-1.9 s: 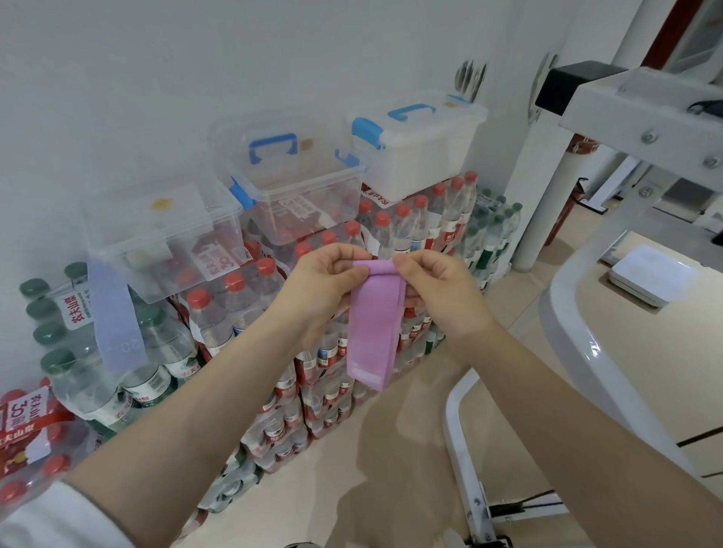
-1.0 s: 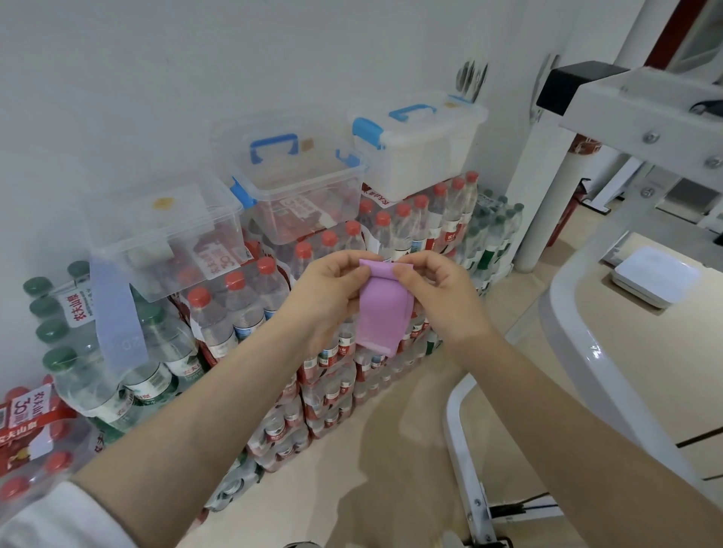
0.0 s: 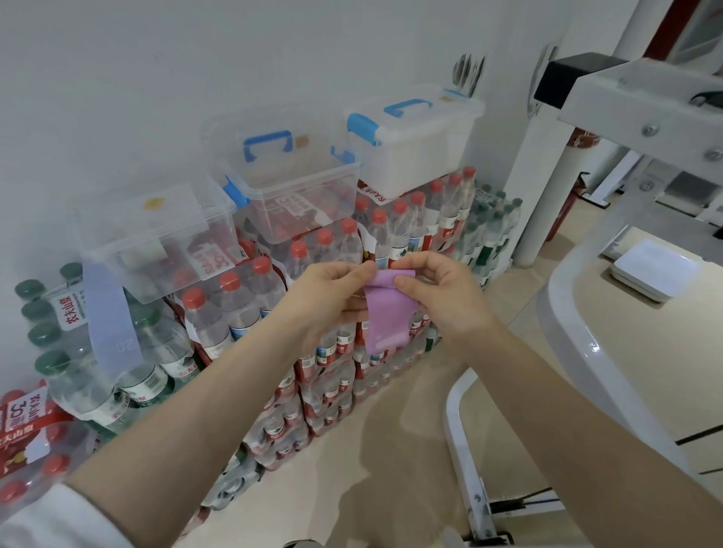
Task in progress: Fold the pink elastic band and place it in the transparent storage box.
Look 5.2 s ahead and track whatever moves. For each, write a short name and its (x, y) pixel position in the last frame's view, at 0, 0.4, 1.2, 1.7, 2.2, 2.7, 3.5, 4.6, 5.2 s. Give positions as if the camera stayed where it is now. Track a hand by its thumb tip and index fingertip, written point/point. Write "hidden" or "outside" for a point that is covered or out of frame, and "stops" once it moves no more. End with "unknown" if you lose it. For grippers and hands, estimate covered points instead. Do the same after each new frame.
pink elastic band: (389, 307) (393, 310) (397, 304) (395, 314) (407, 306) (399, 318) (383, 300) (336, 161) (298, 159)
clear storage box with blue latches: (296, 195) (296, 195) (296, 195) (296, 195) (296, 195) (296, 195) (296, 195) (296, 195) (311, 174)
left hand: (376, 265)/(386, 278) (376, 283)/(379, 271) (385, 292)/(375, 283) (388, 335)/(409, 268) (400, 324)/(406, 263) (386, 335)/(395, 284) (378, 299)/(365, 286) (312, 159)/(314, 146) (283, 161)/(273, 158)
right hand: (392, 276)/(392, 267) (391, 266)/(385, 274) (388, 276)/(378, 281) (381, 302)/(376, 290) (394, 305)/(395, 304) (377, 312)/(386, 307) (384, 279)/(382, 282) (334, 168)/(335, 160) (303, 161)/(298, 156)

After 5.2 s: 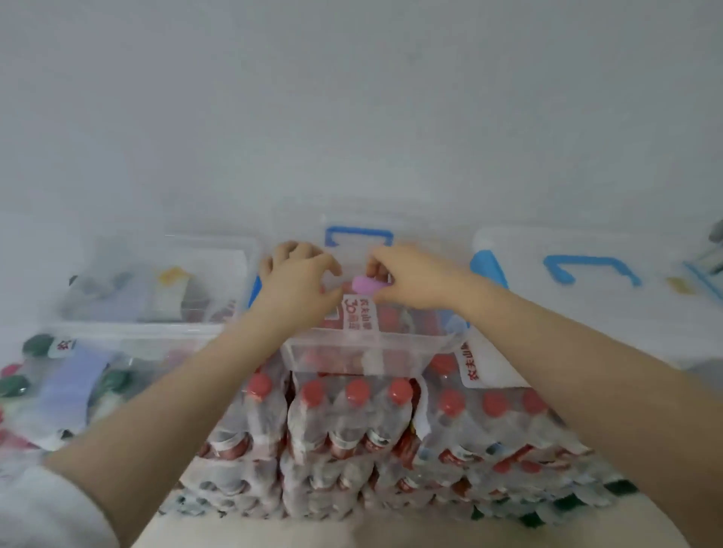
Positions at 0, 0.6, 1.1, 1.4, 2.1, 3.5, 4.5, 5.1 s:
pink elastic band: (367, 285) (389, 343) stops
clear lid with blue handle: (359, 241) (355, 225) (357, 239) (370, 208) (356, 278) (362, 319) (358, 321) (370, 330)
clear storage box with blue latches: (361, 325) (386, 311) (376, 324) (373, 326) (366, 389) (366, 389) (366, 389) (347, 397)
left hand: (342, 284)/(339, 269) (408, 335)/(349, 327) (390, 353)/(339, 337) (383, 342)/(353, 322) (335, 347)/(342, 314) (395, 396)/(385, 365) (388, 400)/(390, 373) (273, 338)/(271, 349)
right hand: (369, 294)/(370, 280) (388, 217)/(381, 196) (407, 232)/(408, 210) (456, 203)/(440, 181) (412, 349)/(418, 315) (457, 331)/(467, 311) (394, 339)/(379, 323) (349, 412)/(352, 363)

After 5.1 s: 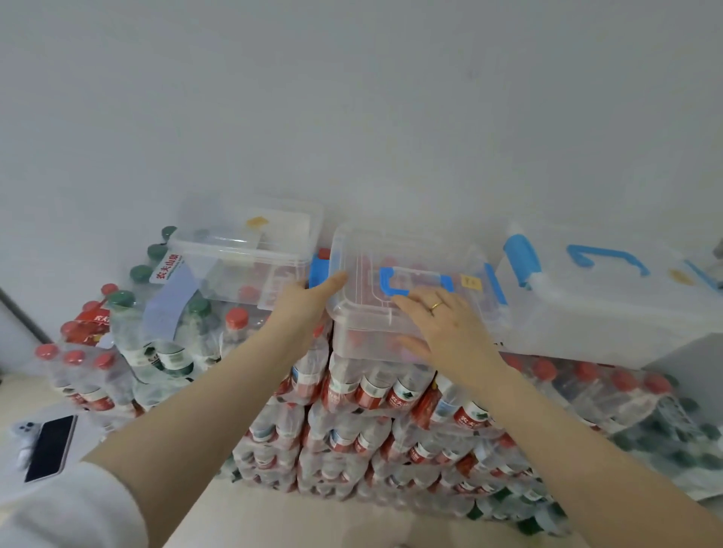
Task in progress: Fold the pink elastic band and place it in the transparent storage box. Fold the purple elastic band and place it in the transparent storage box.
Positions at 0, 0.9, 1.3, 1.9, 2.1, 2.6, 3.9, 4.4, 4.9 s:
clear lid with blue handle: (416, 280) (417, 250) (415, 239) (404, 244) stops
clear storage box with blue latches: (401, 316) (411, 288) (409, 277) (391, 281) stops
white lid with blue handle: (612, 269) (612, 269) (612, 269) (612, 269) (612, 269) (612, 269) (636, 259) (653, 204) (619, 222)
white storage box with blue latches: (593, 322) (593, 322) (593, 322) (593, 322) (593, 322) (601, 317) (616, 307) (603, 288) (609, 301)
left hand: (348, 268)/(338, 284) (350, 301)/(367, 271) (360, 285)/(371, 261) (513, 244)/(508, 228) (538, 232)/(514, 222) (517, 242)/(509, 235) (563, 300)/(543, 227) (557, 305)/(545, 283) (551, 325)/(556, 293)
right hand: (397, 336)/(402, 301) (452, 306)/(437, 281) (432, 295)/(442, 266) (586, 249)/(575, 246) (693, 266)/(681, 258) outside/(708, 300) (633, 298)/(627, 288) (682, 246)/(674, 229) (623, 195)/(610, 181)

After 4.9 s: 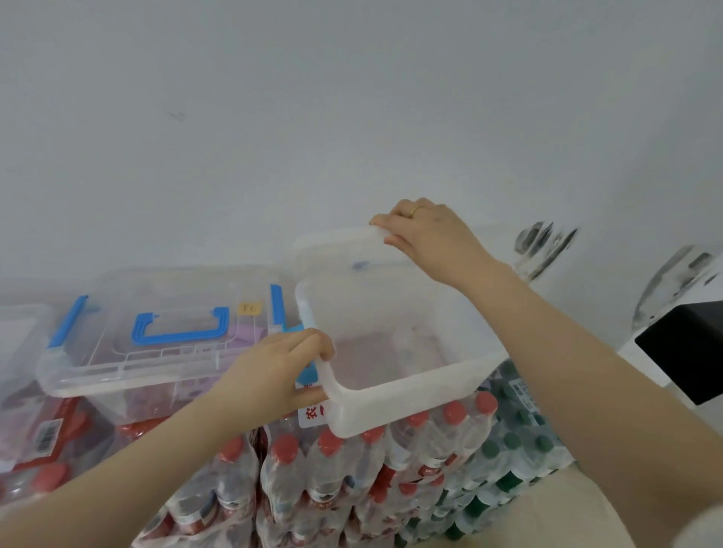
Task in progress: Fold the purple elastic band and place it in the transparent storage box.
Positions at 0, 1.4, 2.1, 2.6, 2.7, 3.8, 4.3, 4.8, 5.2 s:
white storage box with blue latches: (401, 350) (416, 339) stops
left hand: (332, 405)/(329, 367) (306, 389)/(306, 316) unknown
right hand: (386, 231)/(376, 215) (261, 244)/(258, 243) outside outside outside outside outside outside outside

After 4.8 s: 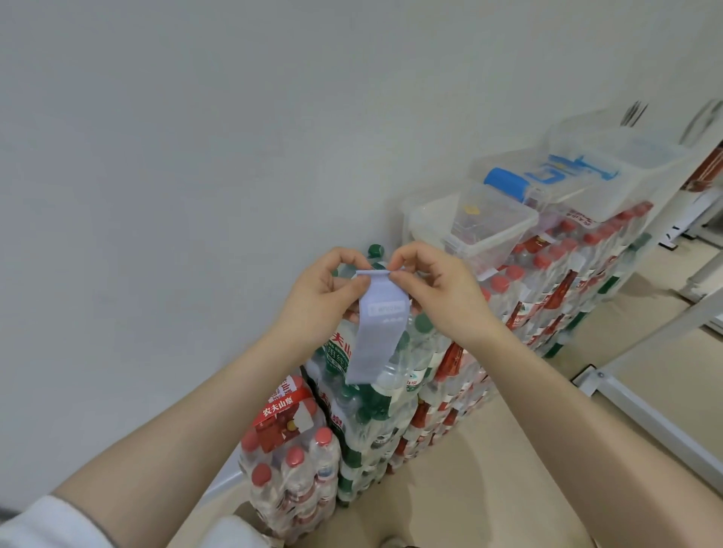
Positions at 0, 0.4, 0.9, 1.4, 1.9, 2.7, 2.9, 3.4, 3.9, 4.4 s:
purple elastic band: (378, 322) (371, 351) (374, 323) (381, 341) (370, 342) (381, 347) (376, 351) (395, 345) (390, 340) (400, 347)
left hand: (366, 277)/(372, 271) (362, 279)/(370, 286) (369, 281)/(371, 283) (370, 291)/(374, 285) (366, 297)/(368, 274) (380, 307)/(378, 280) (367, 294)/(370, 300) (381, 309)/(377, 300) (378, 317)/(383, 305) (383, 314)/(383, 315)
right hand: (391, 270)/(390, 270) (389, 285)/(382, 284) (384, 284)/(384, 286) (385, 290)/(386, 282) (378, 285)/(381, 292) (386, 295)/(384, 288) (385, 305)/(384, 294) (388, 310)/(388, 304) (398, 306)/(394, 314) (397, 331)/(399, 302)

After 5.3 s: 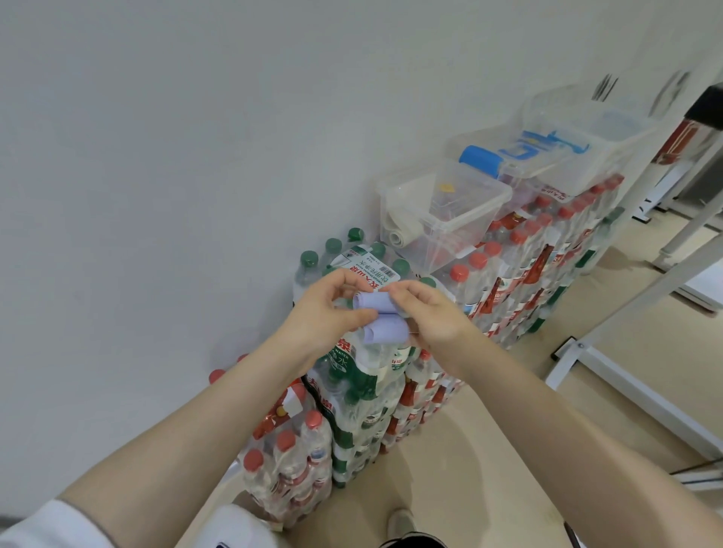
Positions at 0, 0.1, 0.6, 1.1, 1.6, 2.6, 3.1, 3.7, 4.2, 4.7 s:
purple elastic band: (382, 316) (384, 315) (426, 293) (672, 249) outside (608, 125) (618, 132) (618, 132) hidden hidden
white lid with blue handle: (552, 103) (552, 103) (552, 103) (552, 103) (552, 103) (552, 103) (552, 103) (591, 84) (634, 108) (623, 112)
white storage box with blue latches: (590, 145) (590, 145) (590, 145) (590, 145) (590, 145) (608, 133) (614, 126) (611, 130) (626, 144) (626, 144)
left hand: (374, 311)/(372, 291) (372, 316)/(374, 294) (413, 311)/(410, 288) (633, 271)/(651, 245) (721, 183)/(709, 171) (623, 147)/(605, 146) (625, 142)/(612, 142) (619, 143)/(606, 147) (623, 147)/(621, 118) (621, 147)/(613, 133)
right hand: (387, 289)/(378, 294) (385, 293)/(380, 295) (411, 298)/(412, 270) (657, 260)/(637, 252) (719, 181)/(707, 179) (579, 150)/(570, 146) (578, 73)/(571, 70) (596, 63)/(592, 54) (639, 141)/(630, 120) (631, 145)/(625, 130)

